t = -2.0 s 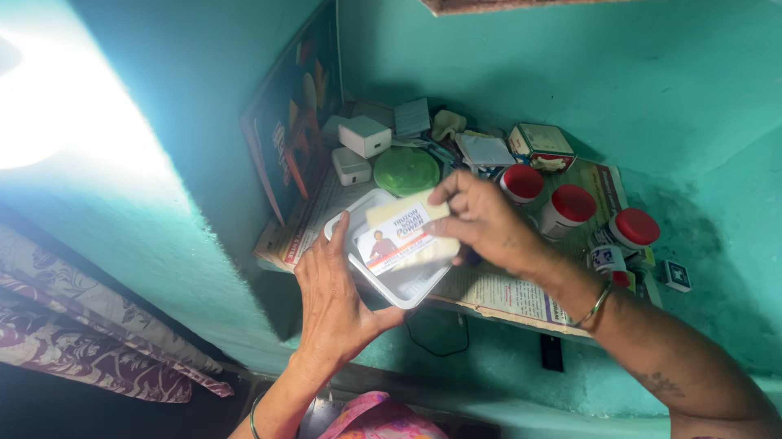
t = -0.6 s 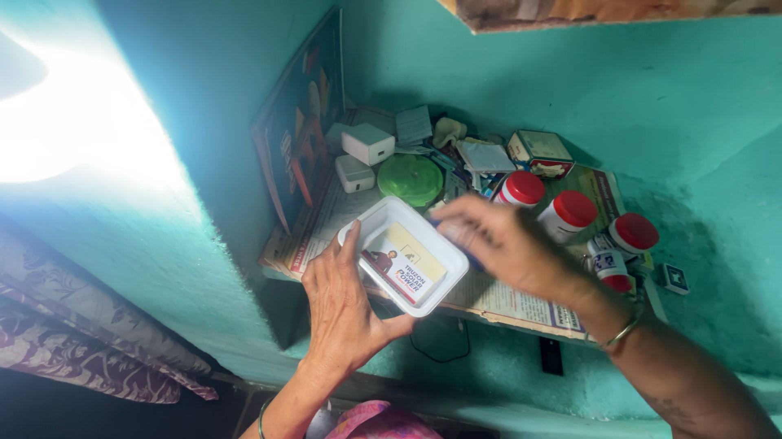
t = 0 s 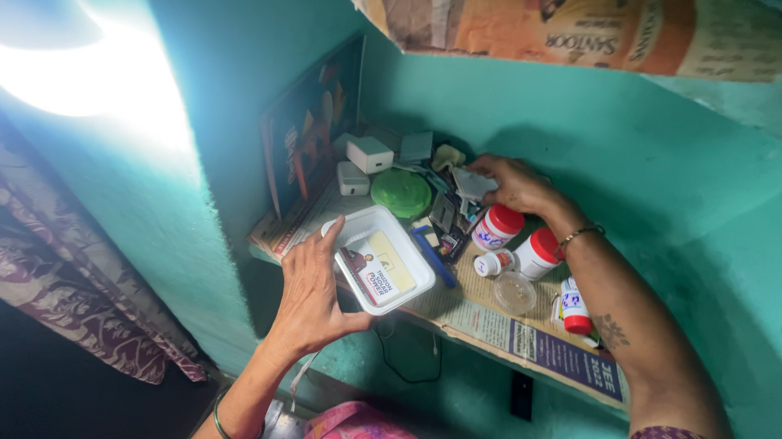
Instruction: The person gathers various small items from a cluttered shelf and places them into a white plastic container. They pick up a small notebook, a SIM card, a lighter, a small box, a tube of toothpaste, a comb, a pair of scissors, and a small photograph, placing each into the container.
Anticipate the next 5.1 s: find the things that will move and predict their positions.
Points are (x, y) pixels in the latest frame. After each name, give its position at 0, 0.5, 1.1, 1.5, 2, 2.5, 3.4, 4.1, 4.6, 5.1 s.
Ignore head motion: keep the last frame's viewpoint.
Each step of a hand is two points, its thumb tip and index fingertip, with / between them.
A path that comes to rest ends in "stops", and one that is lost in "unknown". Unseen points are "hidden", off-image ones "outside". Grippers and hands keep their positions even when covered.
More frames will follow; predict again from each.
white plastic container: (379, 259) (390, 256) stops
small spiral notebook: (473, 183) (493, 142) (398, 258) stops
white plastic cross: hidden (468, 188) (468, 188) (468, 188) (470, 185) (459, 168) (459, 193) hidden hidden (465, 222)
thin pen: hidden hidden hidden hidden hidden hidden hidden (433, 194) (468, 180) (499, 170)
left hand: (374, 317)/(337, 219) (386, 315)/(346, 219) (394, 312)/(351, 216) stops
right hand: (487, 202)/(471, 169) (505, 140)/(510, 132) (423, 188)/(412, 170) (484, 191)/(475, 183) (476, 186)/(472, 175) (470, 165)/(455, 160) (472, 189)/(462, 168) (441, 190)/(442, 186) (479, 165)/(480, 168) (523, 145)/(522, 150)

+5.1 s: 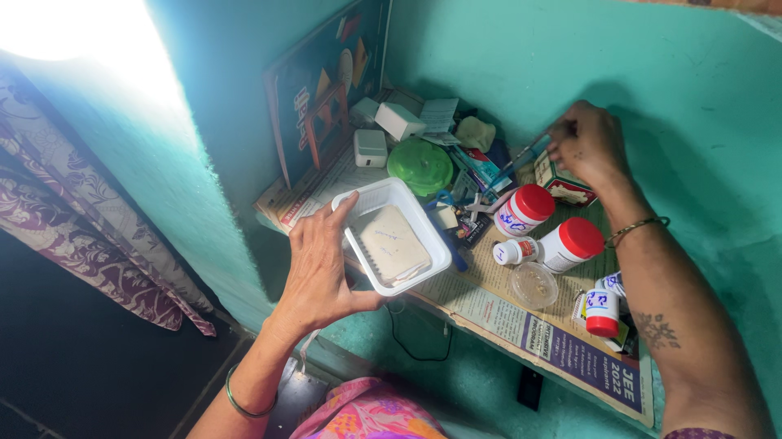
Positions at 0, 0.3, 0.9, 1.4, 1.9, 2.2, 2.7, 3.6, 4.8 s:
white plastic container: (392, 237) (390, 236) (391, 237) (391, 237) (391, 237) (389, 237) (388, 239) (386, 239) (376, 245)
small spiral notebook: (393, 243) (391, 243) (392, 244) (392, 244) (392, 244) (385, 241) (381, 236) (378, 235) (368, 237)
gray phone battery: (464, 188) (464, 188) (477, 198) (487, 205) (499, 154) (407, 251) (401, 259) (399, 259) (383, 265)
small cream packet: (446, 216) (446, 216) (446, 216) (446, 216) (446, 216) (446, 216) (446, 216) (449, 211) (416, 214)
left hand: (386, 300)/(349, 197) (388, 300)/(348, 196) (386, 299)/(348, 196) (386, 299)/(349, 196) (389, 301)/(349, 197) (385, 300)/(348, 196) (384, 302)/(346, 198) (383, 303)/(344, 196) (367, 306)/(334, 198)
right hand: (555, 126)/(554, 131) (536, 147)/(535, 127) (482, 198)/(471, 190) (494, 223)/(486, 199) (507, 151)/(514, 138) (416, 236)/(422, 228) (467, 227)/(469, 213) (446, 217)/(454, 183) (416, 217)/(407, 204)

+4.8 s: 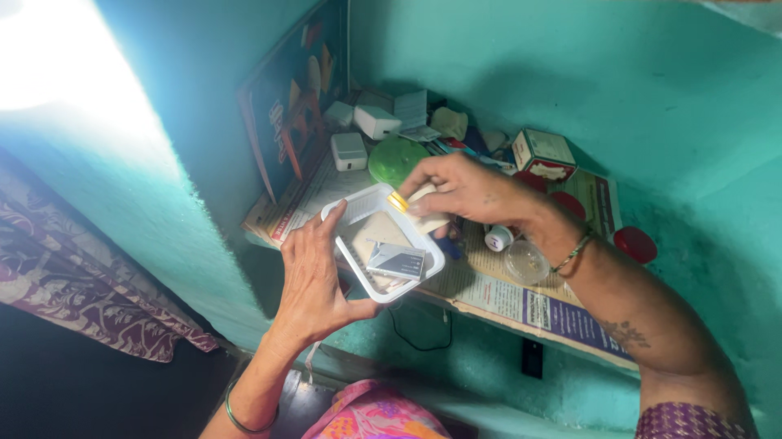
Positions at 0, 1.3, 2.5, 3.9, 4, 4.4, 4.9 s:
small cream packet: (423, 207) (366, 241) hidden hidden hidden hidden hidden
black and pink sachet: hidden (338, 216) (351, 253) stops
flat black battery: hidden (456, 217) (383, 194) (367, 224) stops
left hand: (383, 303)/(337, 202) (362, 306)/(325, 209) stops
right hand: (417, 210)/(405, 199) (435, 198)/(443, 172) (386, 196)/(398, 181) (483, 166)/(487, 147) (476, 164)/(480, 152) (429, 217)/(429, 205) (455, 249)/(461, 237)

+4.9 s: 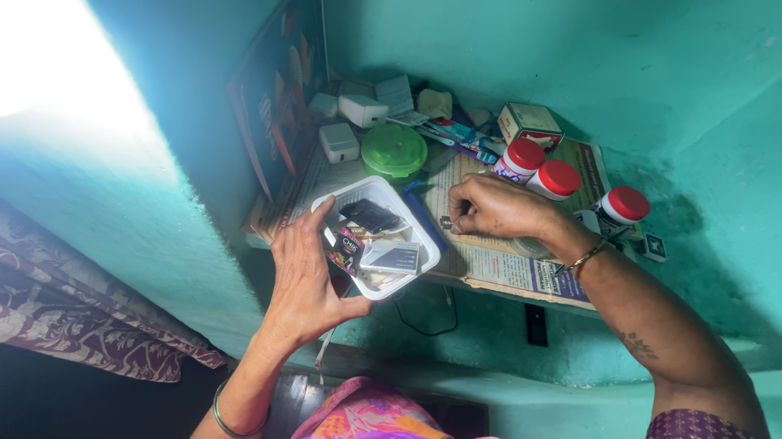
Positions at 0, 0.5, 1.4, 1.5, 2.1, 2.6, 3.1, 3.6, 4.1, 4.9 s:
blue disposable razor: (423, 215) (423, 215) (423, 215) (423, 215) (424, 200) (358, 224) (367, 231) stops
toothbrush: (464, 146) (464, 146) (464, 146) (464, 146) (464, 146) (464, 146) (469, 126) (473, 112) (506, 133) (522, 142)
Colgate toothpaste tube: (458, 132) (458, 132) (458, 132) (458, 132) (458, 132) (458, 132) (458, 132) (458, 132) (458, 132) (570, 118)
left hand: (374, 297)/(327, 197) (370, 298)/(325, 197) (373, 297)/(328, 197) (373, 299)/(328, 198) (377, 299)/(330, 202) (382, 304)/(330, 200) (374, 299)/(344, 207) stops
right hand: (455, 231)/(459, 218) (449, 221)/(444, 200) (431, 188)/(422, 175) (431, 211)/(432, 195) (428, 214)/(433, 206) (362, 311)/(348, 259) (414, 193)/(419, 173) (501, 129)/(492, 115) (525, 143)/(532, 122) (571, 110)/(568, 102)

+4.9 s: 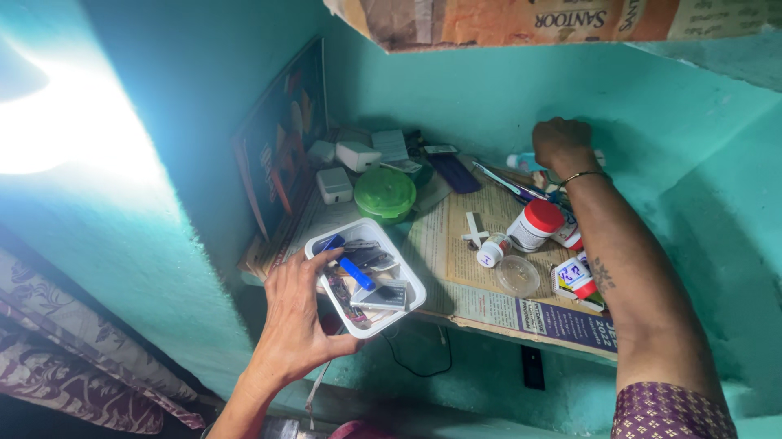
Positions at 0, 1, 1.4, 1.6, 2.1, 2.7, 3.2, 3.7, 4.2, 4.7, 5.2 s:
Colgate toothpaste tube: (541, 161) (549, 193) stops
bunch of small metal items and battery: hidden hidden (468, 144) (476, 172) (492, 180) (417, 193) (382, 261) (366, 256) (372, 267) stops
round green container: (385, 194) (385, 194) (385, 194) (385, 194) (385, 194) (385, 194) (385, 194) (385, 194) (380, 195) (466, 178) (485, 200)
right hand: (550, 153)/(546, 146) (420, 156)/(416, 145) (475, 152)/(483, 147) (479, 180)/(487, 178) (499, 192)/(509, 180) (420, 209)/(430, 196) (409, 280)/(404, 262) (387, 292)/(383, 285) (383, 219)/(390, 157) (468, 200)/(484, 143) (397, 187)/(387, 164)

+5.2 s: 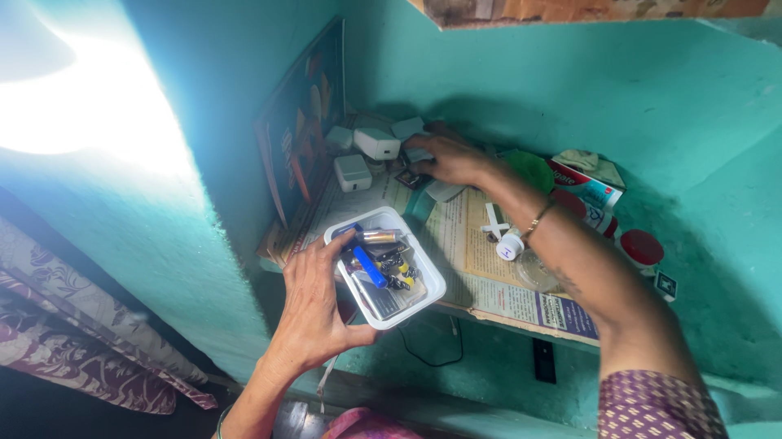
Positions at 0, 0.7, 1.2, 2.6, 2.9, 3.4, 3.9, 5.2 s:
white paper slip: (409, 129) (451, 139) (510, 152) stops
small yellowish clip: hidden hidden hidden (433, 167) (433, 167) (433, 167) (433, 162) (422, 292)
right hand: (414, 173)/(404, 149) (482, 138)/(483, 123) (390, 137)/(391, 130) (546, 168)/(547, 149) (477, 155)/(477, 142) (481, 168)/(482, 163) (441, 169)/(433, 159) (434, 196)/(430, 184)

